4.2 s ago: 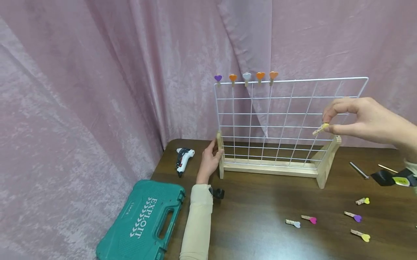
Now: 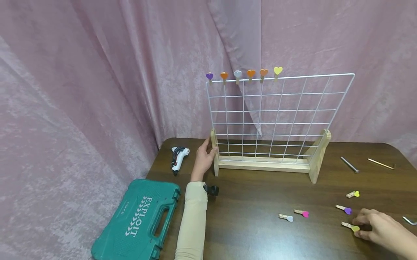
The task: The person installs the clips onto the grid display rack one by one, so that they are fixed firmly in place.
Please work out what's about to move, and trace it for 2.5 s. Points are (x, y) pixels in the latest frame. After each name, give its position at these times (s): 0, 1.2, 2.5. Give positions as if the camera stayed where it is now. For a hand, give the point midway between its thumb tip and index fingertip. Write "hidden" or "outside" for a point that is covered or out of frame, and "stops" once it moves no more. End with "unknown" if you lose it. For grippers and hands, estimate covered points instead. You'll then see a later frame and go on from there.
yellow heart clip: (351, 227) (344, 189) (305, 82)
right hand: (350, 229) (345, 190) (306, 80)

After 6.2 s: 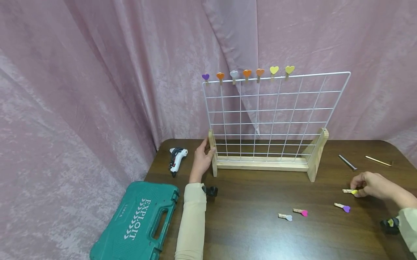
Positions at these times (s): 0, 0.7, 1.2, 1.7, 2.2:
yellow heart clip: (351, 191) (350, 170) (358, 133) (356, 92) (329, 66)
right hand: (351, 193) (351, 168) (359, 130) (358, 86) (332, 62)

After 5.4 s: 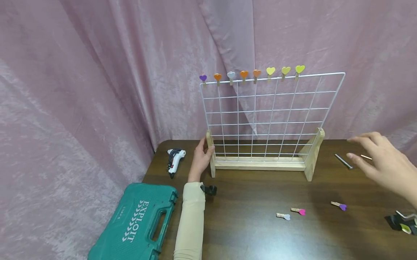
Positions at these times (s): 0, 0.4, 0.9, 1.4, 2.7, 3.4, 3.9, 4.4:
purple heart clip: (339, 206) (339, 206) (339, 206) (339, 205) (337, 186) (342, 128) (334, 86) (318, 70)
right hand: (344, 148) (350, 175) (337, 201) (339, 208) (338, 186) (343, 127) (335, 82) (317, 67)

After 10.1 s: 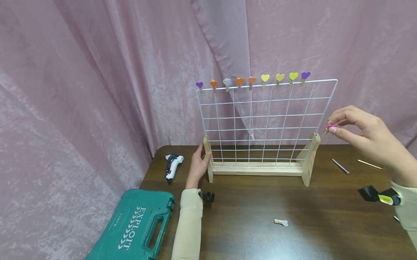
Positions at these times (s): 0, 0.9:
pink heart clip: (328, 129) (319, 74)
right hand: (327, 129) (319, 73)

